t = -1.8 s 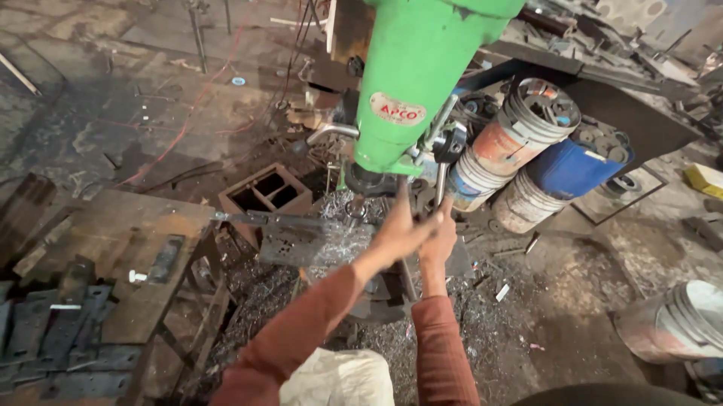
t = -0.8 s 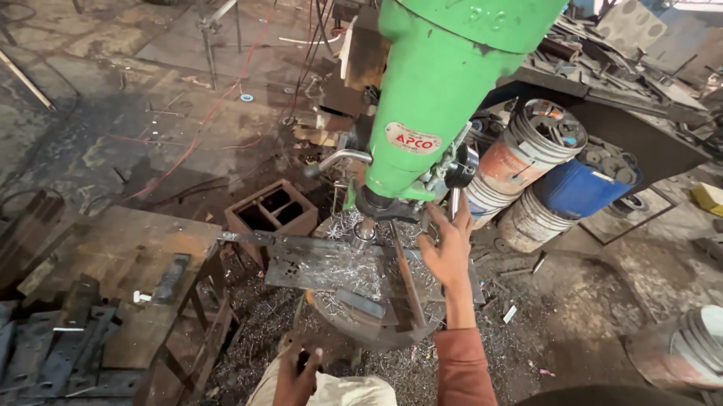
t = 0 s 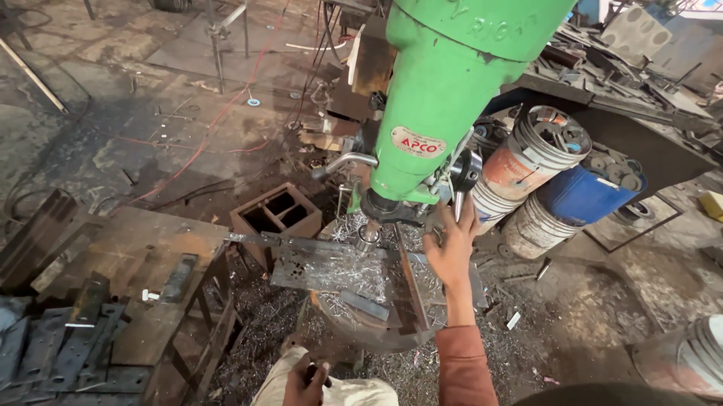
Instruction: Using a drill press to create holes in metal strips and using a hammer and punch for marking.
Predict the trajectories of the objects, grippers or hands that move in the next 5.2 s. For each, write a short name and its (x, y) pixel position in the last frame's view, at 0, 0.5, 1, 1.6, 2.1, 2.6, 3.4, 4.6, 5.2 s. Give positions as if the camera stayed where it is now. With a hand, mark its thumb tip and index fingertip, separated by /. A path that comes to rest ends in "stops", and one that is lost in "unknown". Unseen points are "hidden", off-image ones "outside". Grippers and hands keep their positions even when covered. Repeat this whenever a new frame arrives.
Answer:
rusty steel rod: (411, 280) (411, 280) (411, 280) (411, 280) (410, 264) (461, 300) (475, 350) (556, 387) (432, 332)
drill press feed lever with black grip: (459, 208) (456, 206) (487, 199) (566, 128) (563, 133) stops
small dark metal punch: (311, 371) (312, 374) (304, 378) (299, 385) hidden hidden hidden hidden hidden
left hand: (326, 366)/(327, 358) (327, 366)/(329, 361) (319, 367)/(321, 360) (316, 375)/(318, 366) (369, 304)/(377, 295) (382, 298)/(386, 296) (390, 280)/(396, 275) (390, 266)/(397, 263) (392, 282)/(395, 278)
right hand: (436, 238)/(440, 212) (438, 232)/(437, 212) (503, 217)/(508, 220) (604, 163)/(656, 150) (417, 297)/(430, 284) (444, 346)/(442, 346) (459, 398)/(459, 397) (503, 365)/(475, 358) (422, 348)/(406, 357)

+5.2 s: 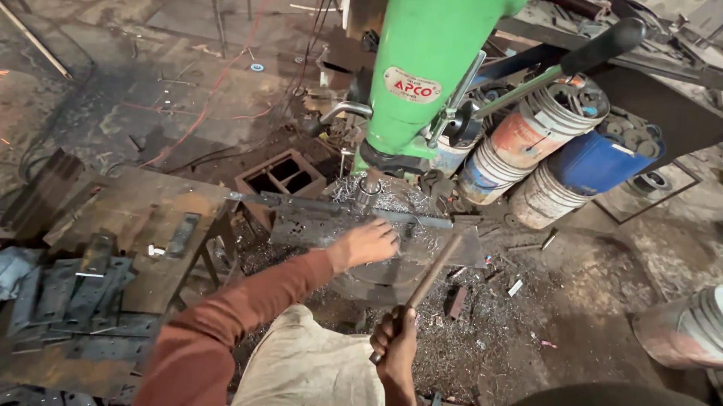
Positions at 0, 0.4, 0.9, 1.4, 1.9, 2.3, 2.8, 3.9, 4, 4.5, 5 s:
rusty steel rod: (420, 293) (435, 301) (420, 285) (512, 329) (401, 267) (421, 301) (420, 287) (442, 242) (436, 238) (425, 245) (425, 245)
drill press feed lever with black grip: (559, 70) (559, 70) (559, 70) (559, 70) (559, 70) (559, 70) (559, 70) (559, 70) (559, 70) (559, 70) (543, 115)
left hand: (384, 246)/(387, 242) (383, 243)/(384, 239) (369, 231)/(381, 229) (379, 242)/(385, 240) (385, 231)/(393, 228) (379, 232)/(391, 228) (368, 266)/(385, 257) (386, 202)/(366, 170) (392, 196)/(367, 170) (409, 198)/(398, 170) (445, 183)/(426, 161)
right hand: (412, 309)/(396, 319) (427, 316)/(410, 322) (426, 299)/(409, 307) (496, 340)/(470, 337) (400, 288)/(387, 305) (414, 299)/(399, 301) (398, 300)/(396, 317) (430, 278)/(440, 265) (430, 274)/(440, 257) (530, 152)/(591, 133) (605, 75)/(590, 95)

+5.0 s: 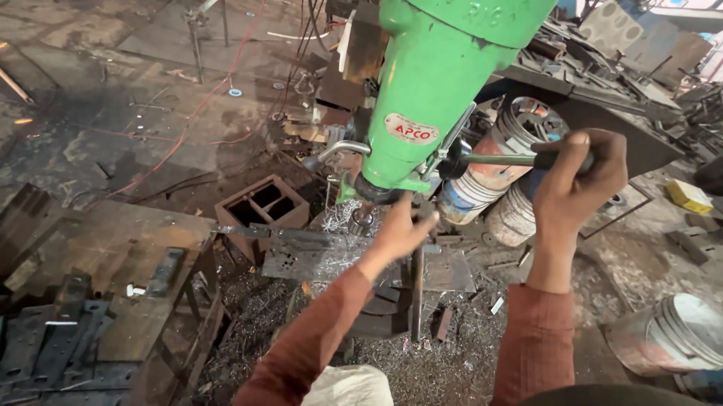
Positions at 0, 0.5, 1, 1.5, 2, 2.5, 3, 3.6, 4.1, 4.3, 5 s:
drill press feed lever with black grip: (531, 160) (528, 170) (521, 172) (520, 175) (521, 177) (517, 181) (514, 182) (513, 188) (516, 182) (531, 157) (496, 140)
small dark metal punch: hidden hidden hidden hidden hidden hidden hidden hidden (406, 238) (396, 238) (365, 237)
left hand: (435, 215)/(416, 193) (434, 211)/(412, 181) (444, 225)/(404, 183) (438, 200)/(413, 176) (441, 220)/(405, 180) (436, 203)/(409, 178) (438, 216)/(401, 178) (442, 201)/(412, 170) (423, 230)/(403, 205) (373, 229)/(357, 217) (298, 296)/(291, 282)
right hand: (586, 130)/(571, 145) (572, 147)/(565, 157) (564, 158)/(555, 165) (563, 166)/(553, 176) (560, 171)/(553, 176) (547, 180)/(536, 176) (544, 187)/(534, 182) (544, 191)/(535, 187) (550, 189)/(539, 188) (568, 151)/(576, 150) (497, 133)/(510, 117)

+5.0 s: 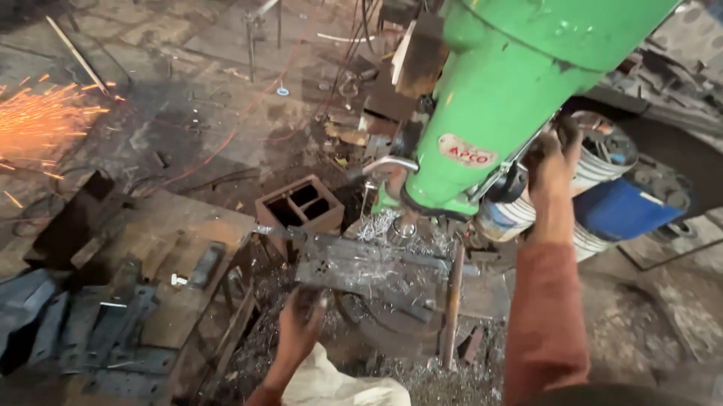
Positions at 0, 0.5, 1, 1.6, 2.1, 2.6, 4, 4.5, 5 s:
small dark metal punch: (395, 247) (376, 244) hidden hidden hidden hidden outside (281, 404) hidden
long narrow metal strip: (364, 249) (337, 234) (338, 222) (340, 221) (344, 220) (340, 225) (333, 256) stops
steel drill chuck: (404, 228) (383, 212) (392, 201) (395, 209) (397, 204) (391, 208) (398, 242) (394, 239) (394, 239)
left hand: (325, 304)/(319, 289) (383, 241)/(381, 232) (382, 237)/(381, 232) (378, 233)/(373, 231) (377, 235)/(374, 231) (377, 233)/(372, 233) (288, 403)/(291, 393) (281, 399)/(287, 392) (289, 399)/(293, 389)
right hand: (544, 139)/(560, 121) (382, 218)/(395, 195) (400, 204)/(406, 192) (418, 206)/(409, 196) (375, 222)/(391, 203) (378, 218)/(396, 198) (376, 257)/(411, 239) (386, 269)/(410, 240) (380, 259)/(400, 235)

